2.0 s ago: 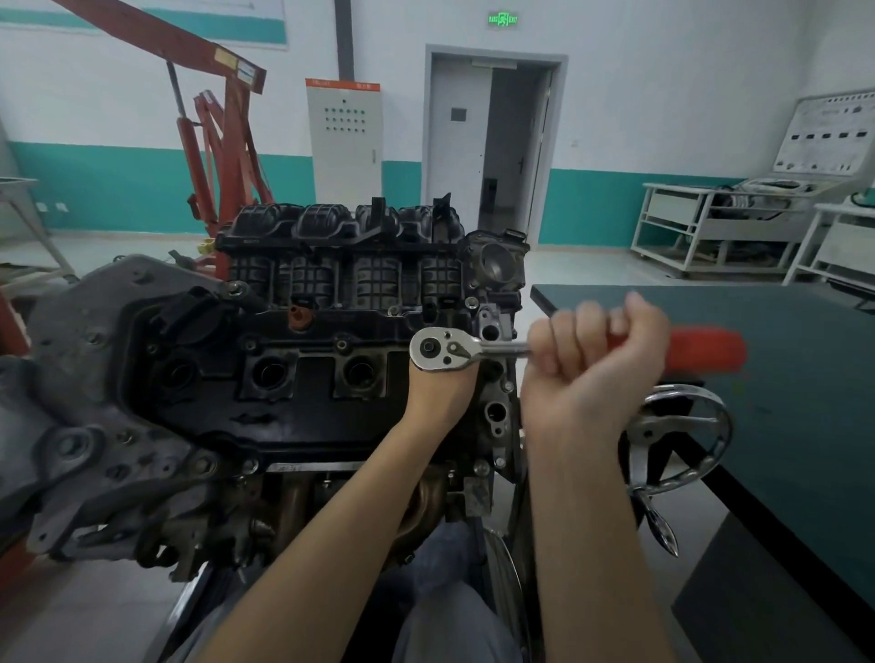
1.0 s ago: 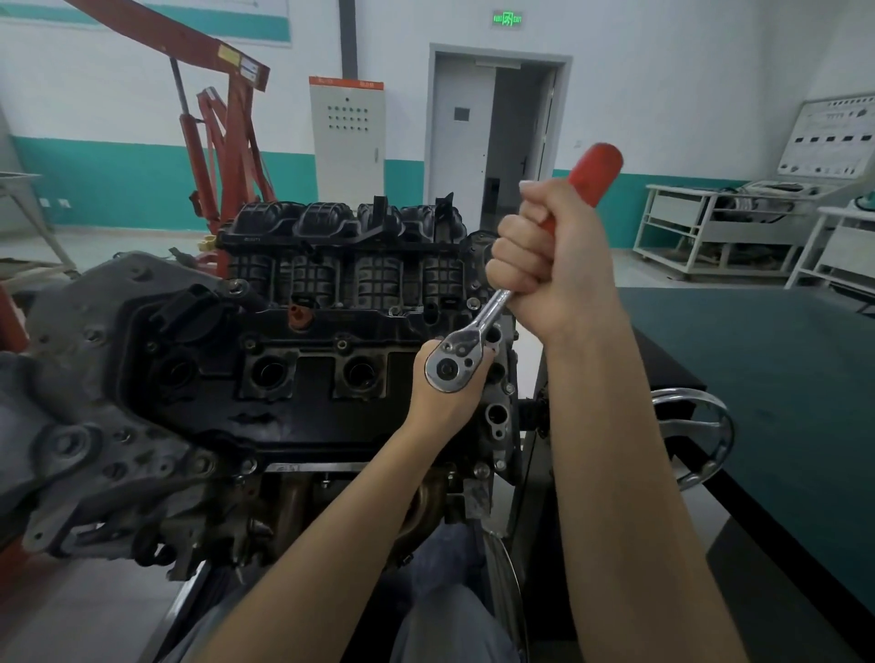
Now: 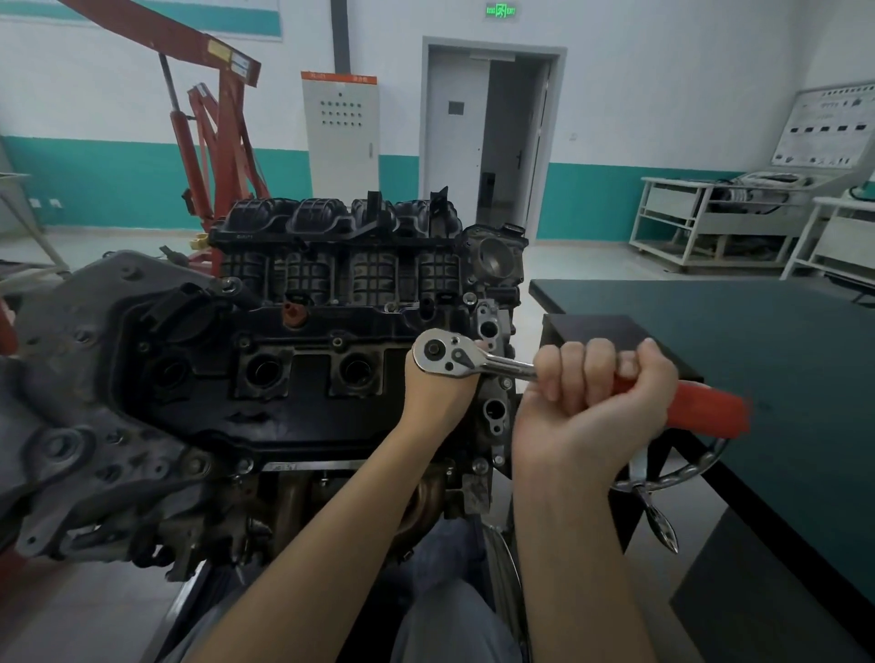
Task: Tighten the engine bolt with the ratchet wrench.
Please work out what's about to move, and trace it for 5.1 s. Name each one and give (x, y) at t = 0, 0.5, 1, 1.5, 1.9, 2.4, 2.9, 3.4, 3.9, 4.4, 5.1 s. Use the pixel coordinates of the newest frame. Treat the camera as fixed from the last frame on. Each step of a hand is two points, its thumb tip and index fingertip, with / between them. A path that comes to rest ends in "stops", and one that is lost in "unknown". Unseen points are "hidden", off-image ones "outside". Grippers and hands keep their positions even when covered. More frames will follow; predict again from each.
red-handled ratchet wrench with extension: (577, 381) (535, 275) (541, 280) (577, 367) (532, 274) (543, 281) (572, 372) (560, 314) (523, 273) (564, 315) (564, 318)
left hand: (473, 349)/(460, 370) (479, 347)/(471, 380) (479, 344)/(478, 379) (470, 346)/(464, 364) (478, 348)/(470, 381) (484, 345)/(480, 381) (473, 343)/(464, 369) (470, 351)/(464, 373) (477, 346)/(474, 381) (471, 345)/(468, 372) (480, 346)/(476, 381)
right hand: (622, 333)/(623, 381) (537, 198)/(570, 234) (549, 207)/(580, 240) (623, 313)/(627, 361) (529, 197)/(563, 232) (549, 203)/(575, 237) (625, 317)/(620, 366) (585, 242)/(599, 284) (525, 198)/(555, 229) (592, 249)/(609, 290) (589, 250)/(609, 292)

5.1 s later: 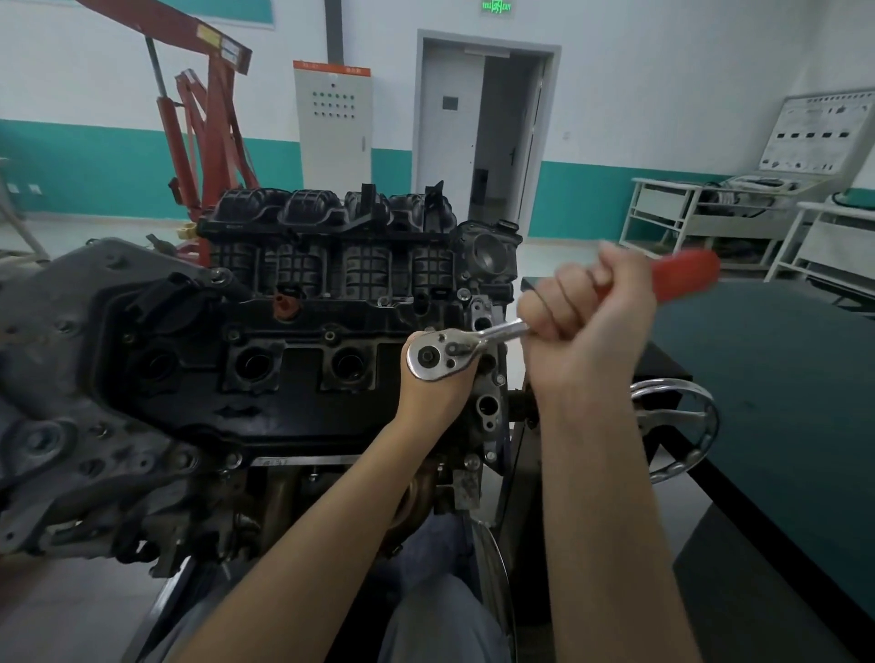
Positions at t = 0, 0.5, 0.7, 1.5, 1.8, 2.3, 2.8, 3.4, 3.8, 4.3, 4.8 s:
red-handled ratchet wrench with extension: (561, 314) (574, 377) (564, 311) (539, 281) (573, 335) (532, 268) (563, 304) (576, 360) (558, 300) (543, 278) (575, 376)
left hand: (474, 342)/(471, 377) (469, 342)/(452, 368) (472, 340)/(463, 368) (473, 346)/(466, 377) (475, 349)/(483, 372) (477, 341)/(476, 344) (471, 342)/(468, 375) (465, 347)/(463, 380) (468, 344)/(469, 375) (476, 344)/(471, 380) (466, 343)/(459, 376)
right hand: (587, 247)/(607, 289) (622, 319)/(620, 370) (588, 244)/(608, 286) (546, 208)/(577, 242) (606, 269)/(617, 317) (529, 192)/(559, 228) (584, 235)/(605, 275) (610, 299)/(621, 349) (572, 228)/(592, 267) (548, 205)/(578, 242) (619, 325)/(619, 374)

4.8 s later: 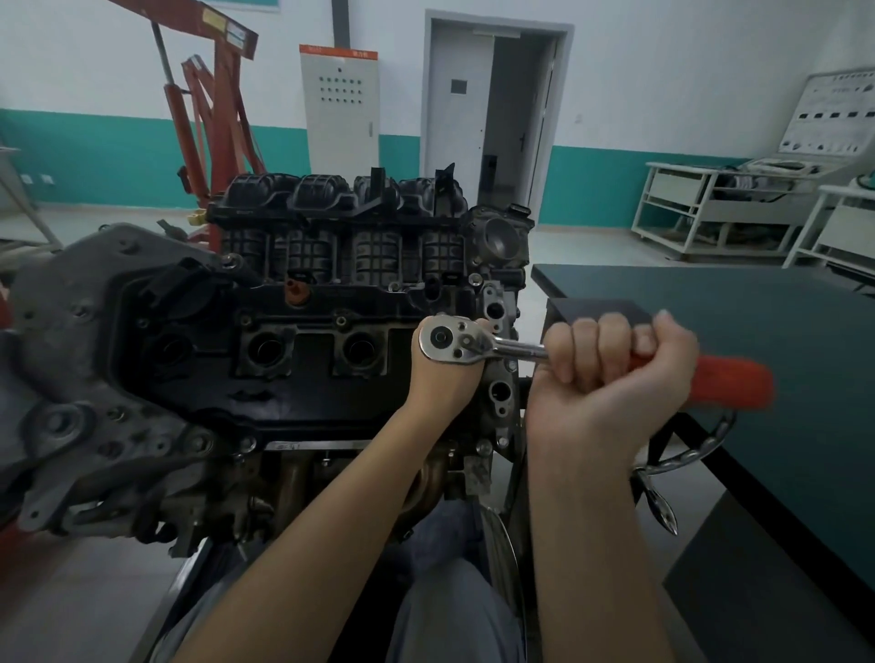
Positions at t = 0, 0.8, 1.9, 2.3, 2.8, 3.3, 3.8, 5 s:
red-handled ratchet wrench with extension: (592, 361) (586, 331) (574, 280) (586, 313) (596, 377) (545, 245) (574, 283) (597, 360)
left hand: (479, 328)/(472, 361) (472, 328)/(468, 347) (481, 327)/(473, 356) (482, 322)/(481, 345) (478, 331)/(471, 352) stops
right hand: (640, 308)/(639, 357) (626, 269)/(635, 317) (588, 201)/(613, 245) (617, 247)/(634, 294) (651, 326)/(647, 374) (543, 166)/(574, 200) (592, 215)/(619, 253) (644, 306)/(646, 354)

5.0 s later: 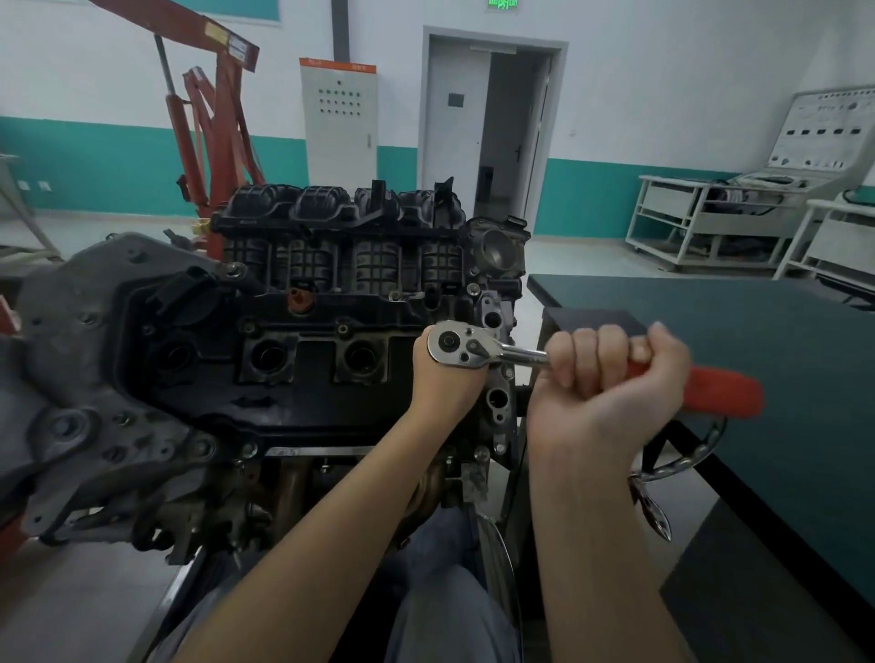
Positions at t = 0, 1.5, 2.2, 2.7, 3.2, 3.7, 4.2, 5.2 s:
red-handled ratchet wrench with extension: (591, 368) (586, 370) (586, 371) (559, 280) (569, 290) (589, 385) (584, 327) (584, 364)
right hand: (634, 316)/(636, 362) (630, 315)/(628, 361) (632, 317)/(631, 365) (567, 210)/(592, 248) (582, 224)/(606, 263) (640, 335)/(636, 383) (619, 262)/(626, 308) (624, 315)/(625, 363)

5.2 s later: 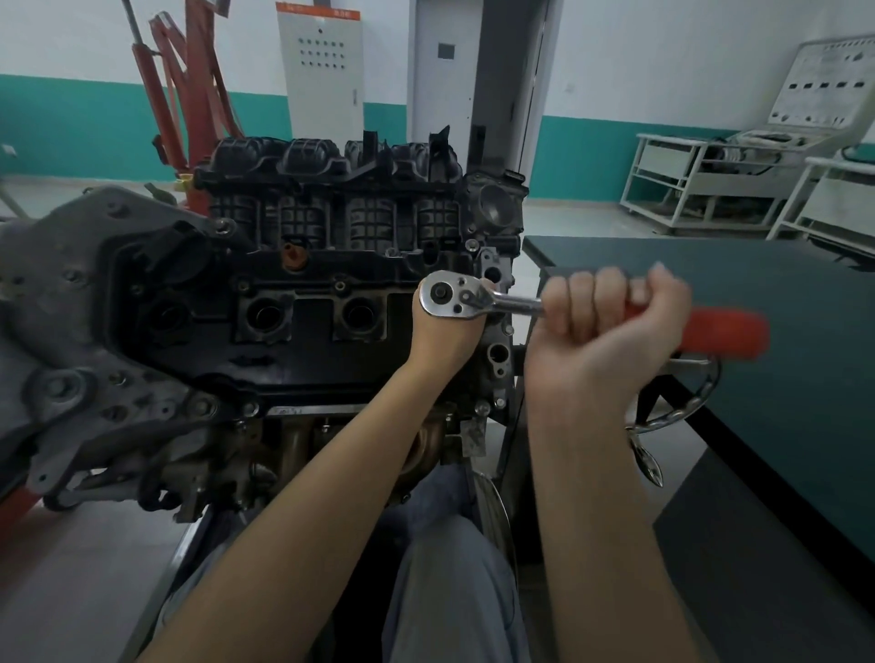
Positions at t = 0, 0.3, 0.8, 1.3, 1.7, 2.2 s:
red-handled ratchet wrench with extension: (589, 313) (562, 218) (579, 318) (688, 220) outside outside
left hand: (480, 289)/(473, 310) (488, 287)/(489, 317) (473, 284)/(467, 304) (554, 176)/(540, 219) (840, 348)/(786, 346) outside
right hand: (632, 260)/(634, 307) (570, 143)/(597, 180) (632, 267)/(635, 312) (821, 249)/(801, 266) outside outside

